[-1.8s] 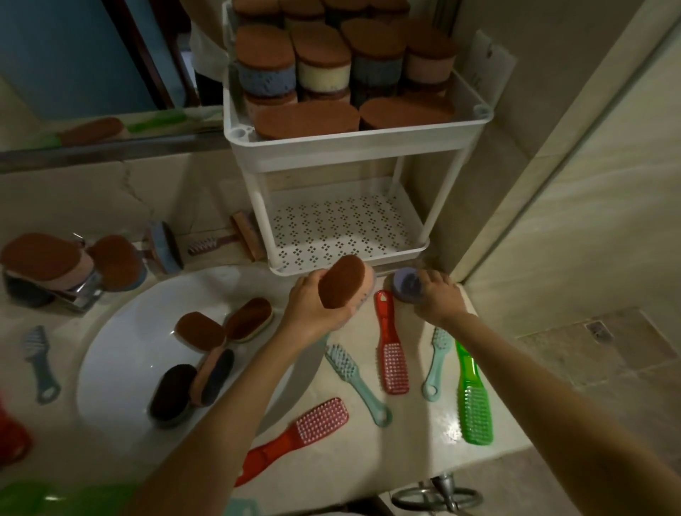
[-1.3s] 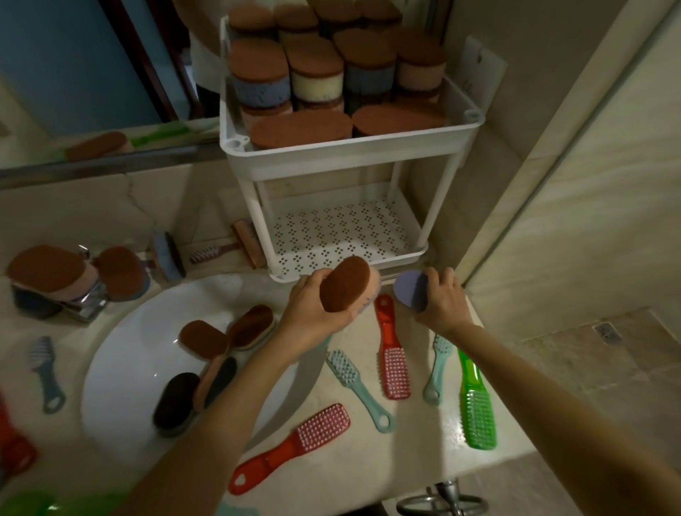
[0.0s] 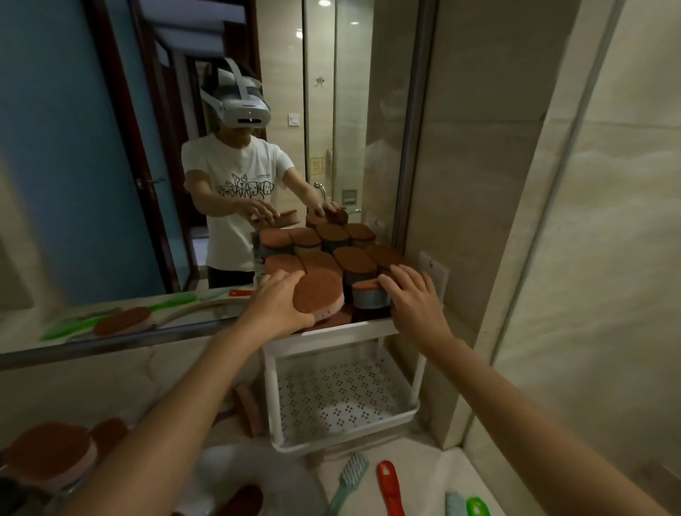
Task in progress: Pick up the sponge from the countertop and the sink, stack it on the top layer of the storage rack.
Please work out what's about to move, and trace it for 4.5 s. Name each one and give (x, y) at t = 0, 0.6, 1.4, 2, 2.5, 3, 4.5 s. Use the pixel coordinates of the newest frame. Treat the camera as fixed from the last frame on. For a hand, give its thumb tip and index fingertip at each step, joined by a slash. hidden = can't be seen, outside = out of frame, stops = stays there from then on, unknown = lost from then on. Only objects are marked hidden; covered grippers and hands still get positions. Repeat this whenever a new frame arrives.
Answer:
blue sponge with brown top and purple base: (372, 293) (374, 295) (372, 296) (391, 295) stops
pink sponge with brown top: (50, 454) (50, 454) (50, 454) (50, 454) (50, 454) (50, 454) (20, 393)
left hand: (318, 313)/(302, 264) (326, 311)/(315, 264) (315, 320)/(285, 294) (305, 310)/(273, 280) outside/(106, 508) outside outside
right hand: (401, 328)/(387, 291) (381, 311)/(383, 291) (369, 314)/(368, 290) (358, 312)/(357, 290) (151, 507)/(150, 496) outside outside/(37, 389)

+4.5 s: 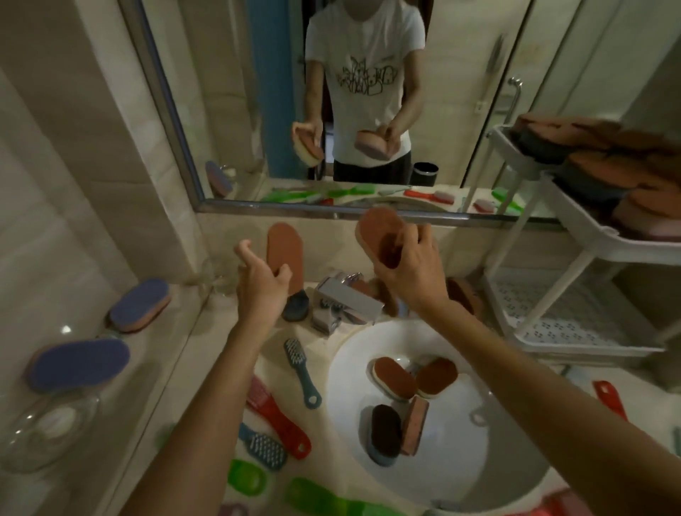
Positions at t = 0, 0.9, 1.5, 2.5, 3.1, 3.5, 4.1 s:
yellow sponge with brown top: (284, 256) (622, 147) (610, 154) (623, 155) (632, 159) (641, 163) (641, 163)
pink sponge with brown top: (382, 236) (678, 138) (671, 146) (664, 145) (664, 155) hidden hidden
left hand: (280, 261)/(252, 240) (634, 136)/(599, 140) (613, 142)/(579, 151) (629, 142)/(598, 152) (632, 143)/(604, 131) (651, 117)/(612, 117) (407, 402)/(412, 413)
right hand: (372, 265)/(396, 236) (680, 126)/outside (668, 139)/outside (660, 138)/(662, 130) (680, 151)/(660, 139) (679, 154)/(664, 132) (467, 401)/(448, 400)

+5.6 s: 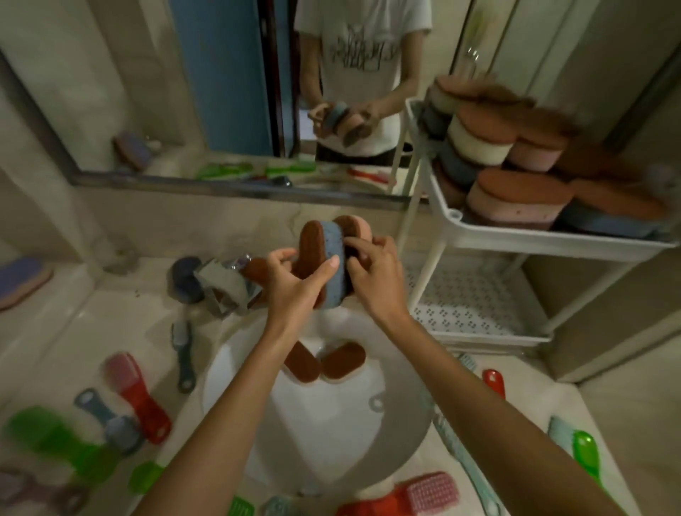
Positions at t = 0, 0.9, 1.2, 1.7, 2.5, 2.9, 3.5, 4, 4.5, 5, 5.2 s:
blue sponge with brown top and black base: (321, 263) (547, 56) (532, 95) (529, 99) (635, 75) (629, 127) (634, 128) (646, 143) stops
peach sponge with brown top and dark base: (353, 239) (609, 88) (589, 129) (579, 140) stops
left hand: (334, 257)/(301, 251) (554, 22)/(517, 56) (534, 71)/(526, 85) (523, 79)/(518, 91) (618, 59)/(621, 81) (581, 134)/(573, 123) (584, 131)/(577, 117) (378, 166)/(387, 171) (297, 366)/(301, 351) (298, 367)/(309, 347) (294, 373)/(302, 349)
right hand: (349, 257)/(341, 235) (637, 73)/(623, 58) (605, 113)/(594, 110) (565, 120)/(562, 109) (623, 99)/(653, 66) (613, 141)/(626, 108) (601, 149)/(598, 121) (409, 224)/(394, 210) (360, 371)/(347, 346) (352, 372)/(329, 345) (355, 367)/(338, 339)

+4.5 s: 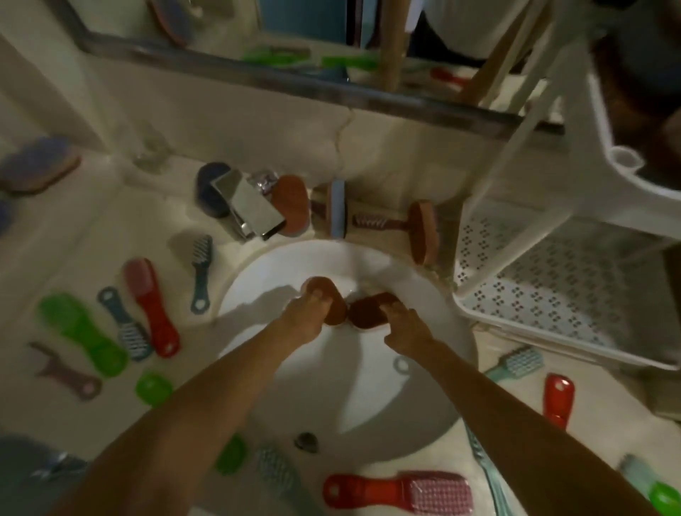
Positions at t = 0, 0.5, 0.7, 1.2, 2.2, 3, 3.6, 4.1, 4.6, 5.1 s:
yellow sponge with brown top: (325, 299) (331, 306) (326, 311) (323, 275) outside outside outside outside outside outside
yellow sponge with brown top: (372, 311) (371, 315) (373, 310) (388, 276) outside outside outside outside outside outside
left hand: (318, 313)/(326, 295) (323, 308)/(340, 288) (317, 314)/(331, 288) (324, 303)/(308, 252) outside outside outside outside unknown
right hand: (390, 333)/(381, 300) (382, 327)/(362, 291) (386, 323)/(373, 287) (378, 303)/(407, 248) outside outside outside outside unknown

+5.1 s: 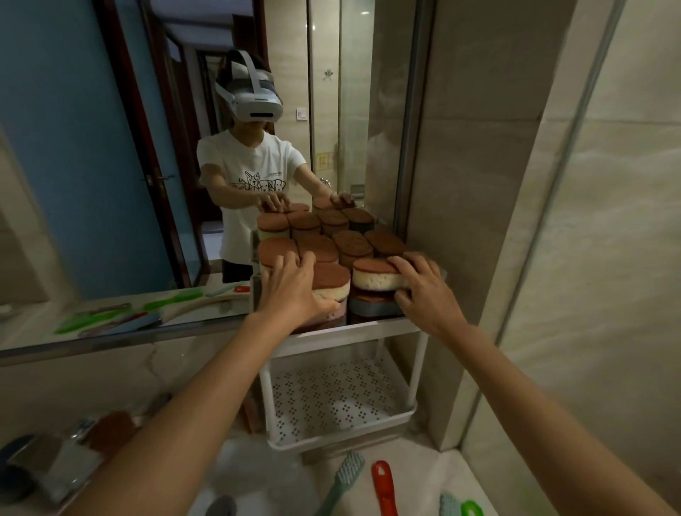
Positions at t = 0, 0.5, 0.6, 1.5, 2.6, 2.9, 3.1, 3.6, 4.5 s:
yellow sponge with brown top: (379, 275) (378, 278) (378, 277) (395, 276) stops
yellow sponge with brown top: (327, 282) (325, 280) (326, 281) (311, 284) stops
blue speckled sponge with brown top: hidden hidden hidden hidden (156, 409) (162, 398) (147, 372) (121, 234) (274, 238)
pink sponge with brown top and purple base: hidden hidden hidden hidden (242, 395) (219, 378) (195, 355) (193, 232) (316, 232)
left hand: (340, 300)/(312, 258) (339, 298)/(307, 252) (340, 296)/(312, 254) (271, 278)/(268, 263) (188, 432)/(181, 430) (168, 413)/(173, 396) (156, 393)/(135, 361) (151, 255)/(115, 229) (289, 248)/(277, 231)
right hand: (396, 286)/(392, 252) (386, 292)/(389, 260) (387, 292)/(390, 261) (309, 322)/(300, 311) (239, 417)/(242, 399) (222, 402)/(217, 391) (196, 386)/(193, 368) (195, 279)/(193, 237) (315, 237)/(323, 222)

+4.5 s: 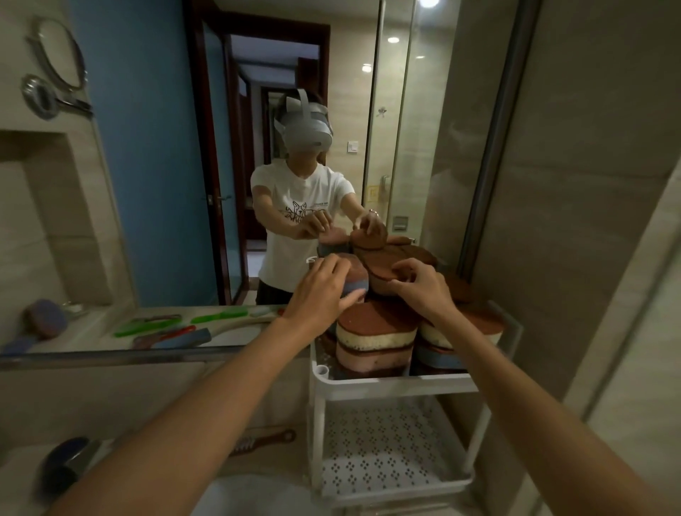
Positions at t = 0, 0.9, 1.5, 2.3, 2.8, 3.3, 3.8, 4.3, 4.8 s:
blue speckled sponge with brown top: (349, 276) (347, 275) (347, 274) (338, 256) stops
left hand: (360, 286)/(348, 267) (367, 288)/(344, 254) (369, 288)/(346, 257) (211, 342)/(226, 343) outside outside outside outside outside
right hand: (385, 277)/(392, 261) (380, 281)/(391, 265) (377, 284)/(377, 258) (255, 370)/(241, 354) outside outside outside outside outside

